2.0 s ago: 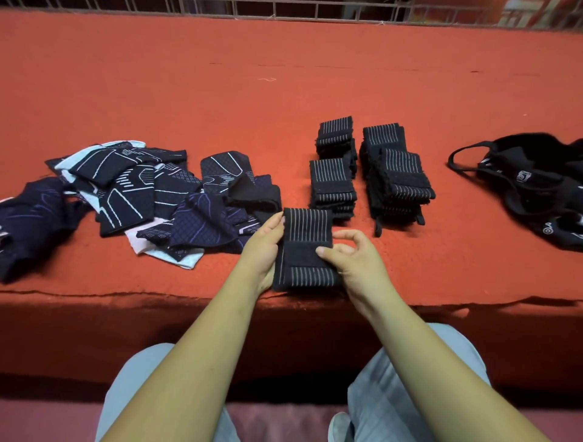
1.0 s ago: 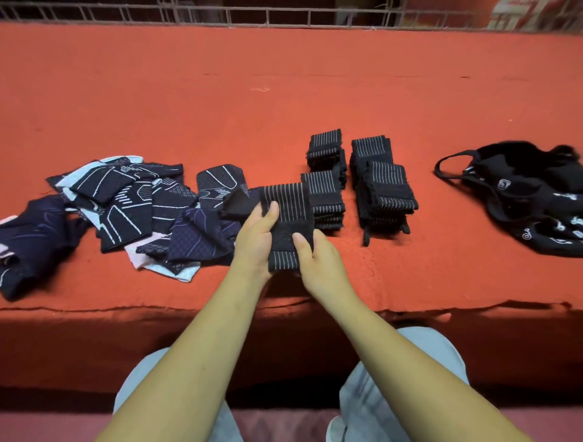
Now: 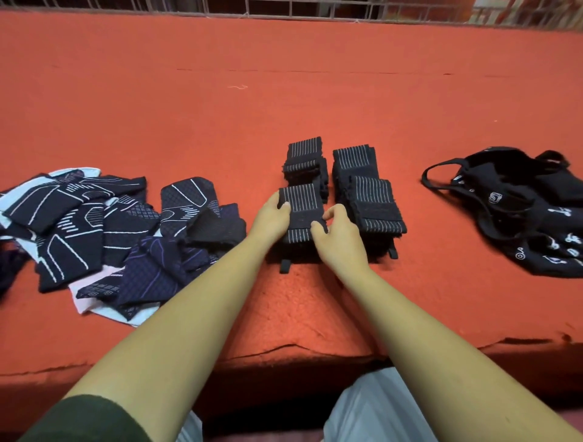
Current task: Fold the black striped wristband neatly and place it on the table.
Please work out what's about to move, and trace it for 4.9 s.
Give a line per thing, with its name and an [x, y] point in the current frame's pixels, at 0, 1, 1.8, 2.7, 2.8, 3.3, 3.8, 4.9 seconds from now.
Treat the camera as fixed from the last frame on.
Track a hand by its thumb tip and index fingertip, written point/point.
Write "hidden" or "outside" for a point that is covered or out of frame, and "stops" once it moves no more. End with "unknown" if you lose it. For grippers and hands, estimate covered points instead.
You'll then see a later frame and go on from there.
black striped wristband: [215, 229] [219, 211] [228, 268] [250, 281] [247, 277] [263, 259] [268, 263] [273, 252]
dark blue wristband with purple pattern: [155, 270] [169, 262] [147, 271] stops
left hand: [286, 201]/[289, 192] [180, 253]/[179, 240] [223, 253]/[236, 265] [224, 244]/[225, 230] [218, 235]/[220, 227] [192, 228]/[192, 237] [241, 211]/[235, 207] [252, 251]/[295, 260]
right hand: [314, 223]/[323, 221] [227, 220]/[231, 232] [229, 272]/[222, 273] [264, 301]/[260, 289] [269, 304]/[264, 295] [301, 263]/[305, 257] [255, 232]/[266, 244] [288, 175]/[291, 169]

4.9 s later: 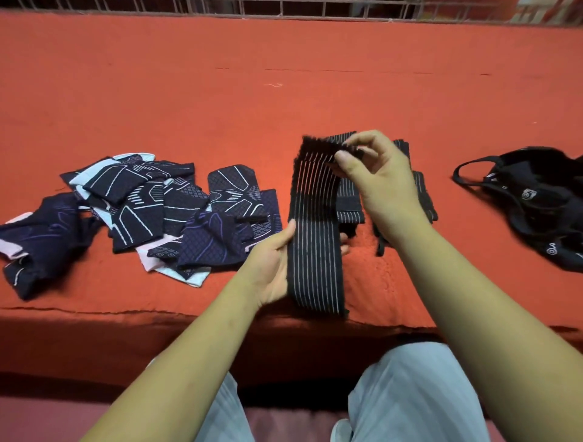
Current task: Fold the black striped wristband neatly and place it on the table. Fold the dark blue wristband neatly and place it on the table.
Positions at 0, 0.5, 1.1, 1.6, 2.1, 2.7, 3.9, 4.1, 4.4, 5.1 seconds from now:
black striped wristband: [316, 226] [306, 248] [322, 250] [326, 215] [307, 246] [317, 222] [340, 200] stops
dark blue wristband with purple pattern: [210, 239] [210, 239] [210, 239] [210, 239] [210, 239] [210, 239] [210, 239] [210, 239] [210, 239] [219, 227]
left hand: [299, 223]/[335, 235] [280, 218]/[313, 227] [326, 255]/[340, 241] [304, 218]/[334, 239] [294, 222]/[313, 226] [309, 199]/[315, 198] [328, 181]/[324, 178] [315, 179]/[310, 177] [249, 208]/[253, 204] [218, 217]/[218, 218]
right hand: [338, 157]/[342, 150] [314, 244]/[312, 238] [332, 210]/[341, 219] [344, 179]/[345, 180] [337, 269]/[315, 245] [334, 235]/[334, 244] [351, 216]/[357, 204] [354, 220]/[370, 200] [303, 247]/[308, 230] [263, 258]/[266, 240]

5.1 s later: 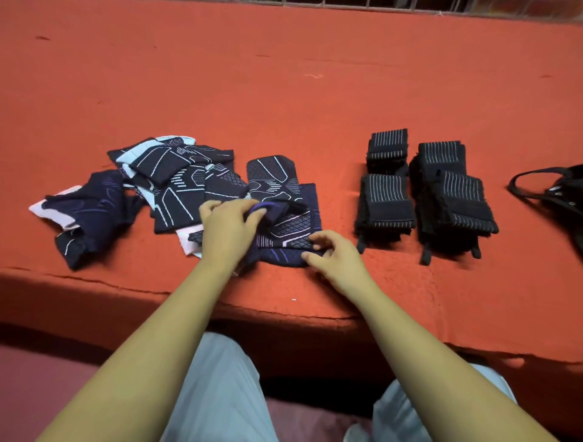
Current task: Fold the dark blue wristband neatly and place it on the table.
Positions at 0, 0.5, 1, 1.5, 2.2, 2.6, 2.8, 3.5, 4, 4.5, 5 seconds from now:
dark blue wristband with purple pattern: [262, 219] [322, 280] [356, 271] [345, 281] [352, 282] [353, 281] [351, 282] [355, 283] [384, 284] [392, 285] [415, 277]
left hand: [261, 208]/[261, 209] [348, 240]/[343, 254] [316, 244]/[311, 238] [301, 261]/[300, 254] [322, 269]/[336, 255] [336, 273]/[338, 244] [336, 276]/[338, 249] [329, 269]/[316, 245] [361, 261]/[373, 259] [375, 257]/[366, 264] [403, 250]/[395, 236]
right hand: [302, 255]/[307, 236] [349, 256]/[351, 253] [401, 269]/[407, 274] [396, 284]/[407, 262] [339, 274]/[348, 267] [362, 283]/[364, 277] [363, 283]/[359, 273] [365, 294]/[354, 286] [396, 255]/[375, 269] [395, 284]/[393, 269] [423, 279]/[420, 276]

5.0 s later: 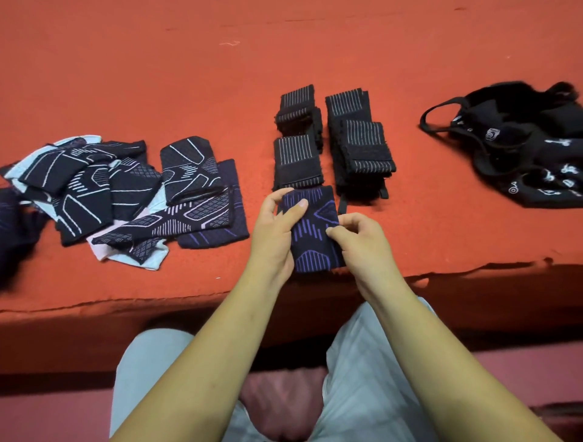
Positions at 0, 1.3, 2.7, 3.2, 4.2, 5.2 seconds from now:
dark blue wristband with purple pattern: [312, 230] [401, 226] [415, 225] stops
dark wristband with pink pattern: [169, 224] [169, 224] [186, 215] [219, 222] [253, 248] [270, 247]
left hand: [306, 206]/[297, 194] [403, 237]/[388, 206] [191, 228]/[192, 226] [154, 221]/[157, 210] [212, 233]/[206, 223] [243, 271]/[261, 246]
right hand: [330, 229]/[326, 227] [417, 213]/[416, 200] [217, 219]/[217, 214] [262, 186]/[260, 192] [299, 238]/[304, 212] [300, 237]/[303, 215]

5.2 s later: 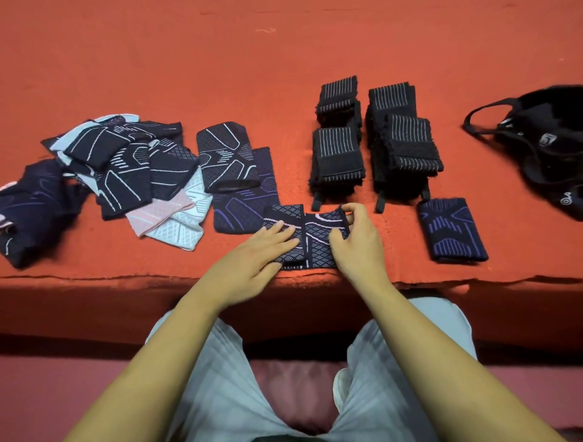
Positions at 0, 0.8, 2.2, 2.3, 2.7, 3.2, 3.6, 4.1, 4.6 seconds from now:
dark wristband with pink pattern: [305, 239] [297, 239] [336, 228] [341, 222] [397, 211] [451, 221] stops
left hand: [279, 260]/[297, 237] [265, 237]/[264, 221] [327, 207]/[330, 203] [331, 202]/[332, 195] [385, 191]/[382, 185] [436, 228]/[427, 207] [435, 224]/[425, 208] [249, 217]/[244, 211] [245, 224]/[243, 219]
right hand: [336, 232]/[341, 210] [297, 249]/[295, 228] [343, 224]/[349, 224] [351, 215]/[357, 225] [408, 214]/[425, 207] [467, 226]/[473, 218] [477, 220]/[475, 212] [317, 221]/[311, 208] [273, 225]/[271, 219]

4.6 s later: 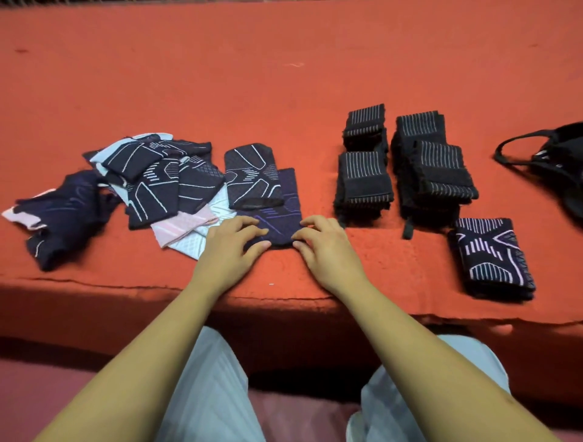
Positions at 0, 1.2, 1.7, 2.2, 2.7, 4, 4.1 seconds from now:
dark blue wristband with purple pattern: [273, 215] [275, 216] [275, 219] [281, 231] stops
black wristband with white geometric pattern: [253, 176] [214, 188] stops
left hand: [267, 241]/[264, 237] [193, 198]/[199, 197] [266, 243]/[272, 247] [259, 237]/[270, 232] [258, 235]/[254, 229] [274, 266]/[273, 230] [270, 262]/[270, 228]
right hand: [295, 245]/[293, 238] [301, 252]/[298, 229] [302, 240]/[298, 234] [307, 228]/[305, 230] [308, 230]/[306, 227] [300, 267]/[304, 237] [304, 265]/[299, 234]

